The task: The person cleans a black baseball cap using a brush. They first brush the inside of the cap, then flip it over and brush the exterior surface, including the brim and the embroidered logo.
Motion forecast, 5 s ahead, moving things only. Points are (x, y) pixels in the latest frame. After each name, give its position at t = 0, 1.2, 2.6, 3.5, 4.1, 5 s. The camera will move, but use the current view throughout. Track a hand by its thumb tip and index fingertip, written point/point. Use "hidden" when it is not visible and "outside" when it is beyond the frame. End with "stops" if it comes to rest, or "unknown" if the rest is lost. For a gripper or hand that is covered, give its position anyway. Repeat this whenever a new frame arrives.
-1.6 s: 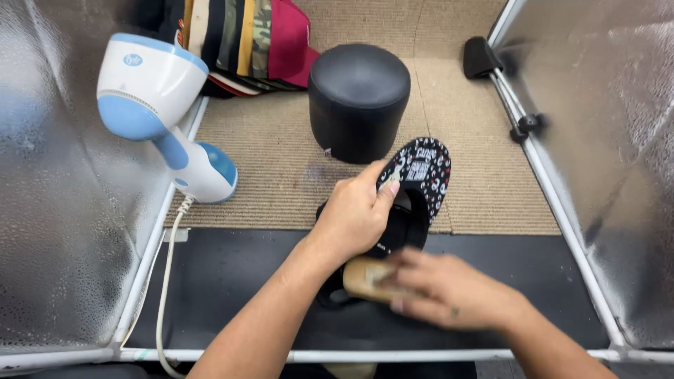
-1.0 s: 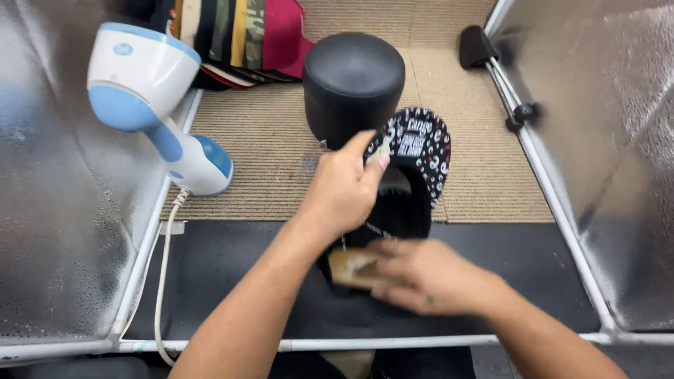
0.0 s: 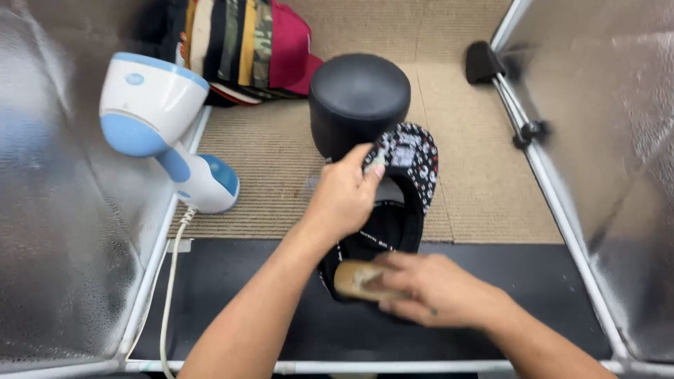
black baseball cap with white logo: (388, 213) (362, 190) (348, 241) (347, 253) (352, 253) (346, 257)
wooden bristle brush: (371, 282) (339, 245) (391, 204) (405, 220) (411, 220) (400, 216)
left hand: (380, 168)/(379, 151) (324, 160)/(326, 149) (319, 305)/(312, 300) (313, 315)/(306, 303) (315, 318)/(308, 314) (319, 329)/(307, 302)
right hand: (383, 306)/(365, 288) (355, 266)/(346, 251) (394, 234)/(395, 205) (409, 253)/(411, 221) (409, 247)/(408, 222) (400, 237)/(401, 208)

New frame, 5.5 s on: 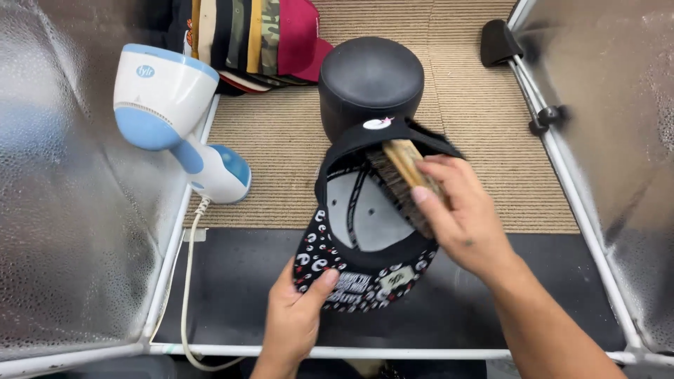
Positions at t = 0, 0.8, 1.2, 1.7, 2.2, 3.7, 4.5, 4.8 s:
black baseball cap with white logo: (374, 213) (385, 219) (389, 226) (377, 218) (368, 240) (381, 229) (389, 199) (389, 201)
wooden bristle brush: (411, 183) (396, 247) (415, 210) (381, 239) (403, 195) (413, 205) (368, 249) (391, 232)
left hand: (333, 271)/(328, 252) (362, 274)/(359, 260) (364, 278)/(360, 260) (356, 278)/(348, 278) (328, 244)/(325, 218) (379, 292)/(338, 252) (347, 183)/(353, 182) (361, 161)/(364, 155)
right hand: (419, 192)/(418, 165) (398, 262)/(377, 232) (413, 225)/(403, 204) (392, 264)/(381, 245) (407, 226)/(407, 200) (404, 221)/(414, 205) (376, 268)/(370, 257) (404, 257)/(394, 234)

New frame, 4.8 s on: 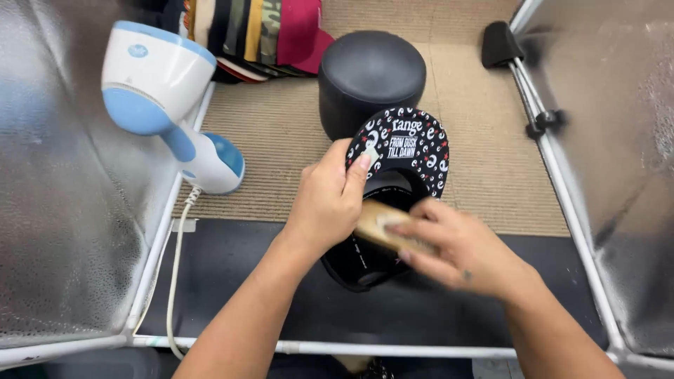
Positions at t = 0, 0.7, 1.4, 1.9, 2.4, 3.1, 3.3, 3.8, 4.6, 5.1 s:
black baseball cap with white logo: (388, 196) (395, 200) (410, 203) (370, 184) (403, 231) (401, 228) (401, 233) (402, 241) (343, 197) (347, 198)
wooden bristle brush: (388, 227) (396, 220) (398, 220) (532, 172) (391, 162) (409, 142) (381, 170) (386, 196) (443, 285) (487, 208)
left hand: (361, 154)/(364, 148) (379, 171)/(376, 160) (390, 174)/(394, 164) (296, 185)/(300, 172) (374, 259)/(359, 230) (380, 274)/(356, 246) (377, 276)/(354, 248) (345, 261)/(351, 243) (284, 239)/(283, 218) (318, 293)/(333, 269)
right hand: (400, 253)/(390, 230) (407, 250)/(394, 224) (390, 254)/(389, 228) (544, 187)/(546, 145) (389, 185)/(377, 165) (408, 183)/(405, 153) (389, 198)/(382, 178) (398, 218)/(378, 197) (461, 282)/(442, 256) (510, 198)/(510, 194)

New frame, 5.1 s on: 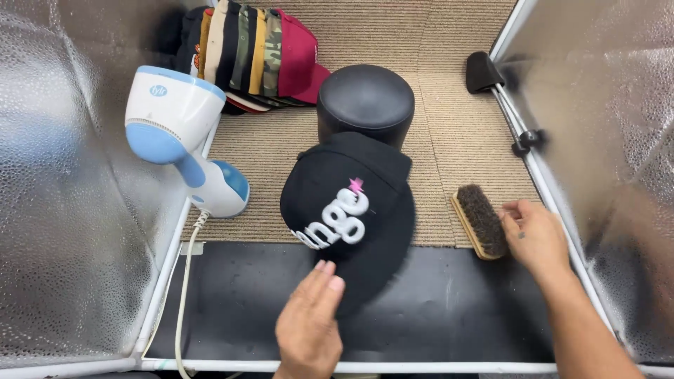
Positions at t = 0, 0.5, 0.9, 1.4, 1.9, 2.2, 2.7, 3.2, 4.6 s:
black baseball cap with white logo: (350, 216) (376, 251) (379, 248) (379, 109) (373, 107) (372, 114) (382, 200) (393, 232) (392, 231)
wooden bristle brush: (479, 222) (495, 233) stops
left hand: (325, 306)/(339, 282) (378, 333)/(386, 323) (334, 211)/(335, 200) (338, 59)/(337, 42) (341, 46)/(338, 48) (341, 53)/(336, 57) (326, 130)/(323, 124) (344, 158)/(342, 138) (343, 159)/(343, 150)
right hand: (504, 213)/(504, 210) (403, 184)/(395, 186) (405, 180)/(404, 174) (418, 59)/(417, 28) (392, 48)/(389, 34) (391, 61)/(387, 58) (397, 111)/(393, 114) (423, 153)/(417, 135) (410, 159)/(412, 151)

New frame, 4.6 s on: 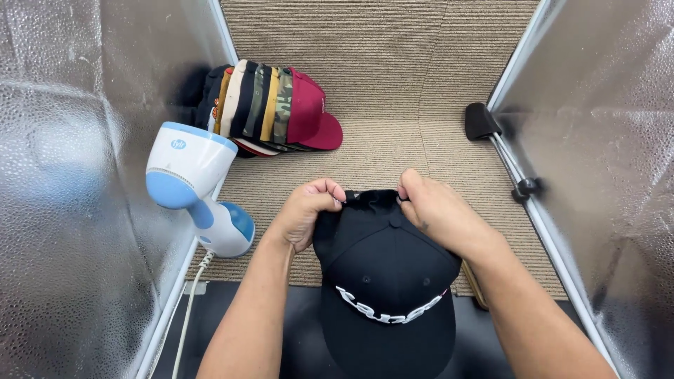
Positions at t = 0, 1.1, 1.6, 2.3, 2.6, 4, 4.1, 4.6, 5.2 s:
black baseball cap with white logo: (386, 279) (388, 295) (386, 286) (382, 290) (381, 292) (387, 307) stops
wooden bristle brush: (476, 286) (476, 286) (476, 286) (476, 286) (476, 286) (360, 279) (366, 228) (395, 216) (377, 216)
left hand: (341, 207)/(341, 199) (297, 252)/(293, 255) (329, 314)/(322, 291) (328, 316)/(323, 291) (325, 318)/(318, 293) (403, 337)/(387, 310) (399, 331)/(384, 302) (410, 328)/(387, 303) (405, 326)/(385, 304)
right hand: (404, 209)/(405, 201) (398, 187)/(402, 200) (444, 296)/(444, 265) (435, 305)/(433, 271) (450, 288)/(443, 272) (375, 313)/(360, 287) (381, 253)/(370, 231) (418, 243)/(408, 215) (400, 226)/(394, 206)

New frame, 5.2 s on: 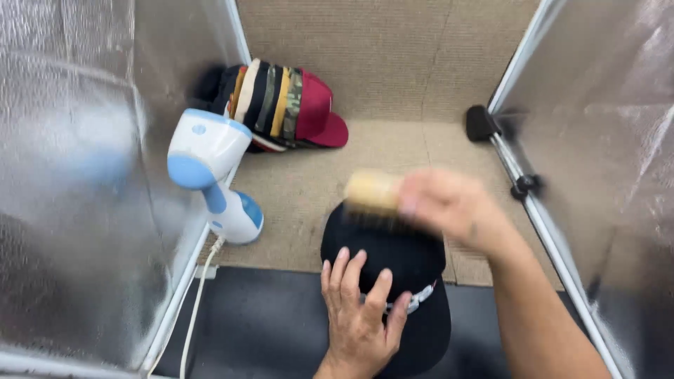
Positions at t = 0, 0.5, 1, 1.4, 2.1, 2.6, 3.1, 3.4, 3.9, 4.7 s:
wooden bristle brush: (384, 200) (397, 175) (428, 206) (444, 219) (387, 218) (436, 208) (414, 226) (295, 244) (308, 232) (315, 217)
left hand: (407, 297)/(389, 275) (409, 296)/(391, 276) (409, 299)/(393, 275) (407, 297)/(392, 275) (404, 301)/(389, 277) (394, 285)/(376, 253) (424, 258)/(405, 219) (313, 256)/(295, 235) (323, 247)/(305, 221) (322, 229)/(308, 209)
right hand: (406, 205)/(400, 188) (402, 168)/(398, 164) (430, 195)/(421, 205) (458, 220)/(444, 202) (395, 239)/(393, 215) (432, 230)/(463, 193) (435, 238)/(418, 218) (427, 236)/(415, 216) (430, 232)/(418, 212) (426, 233)/(422, 217)

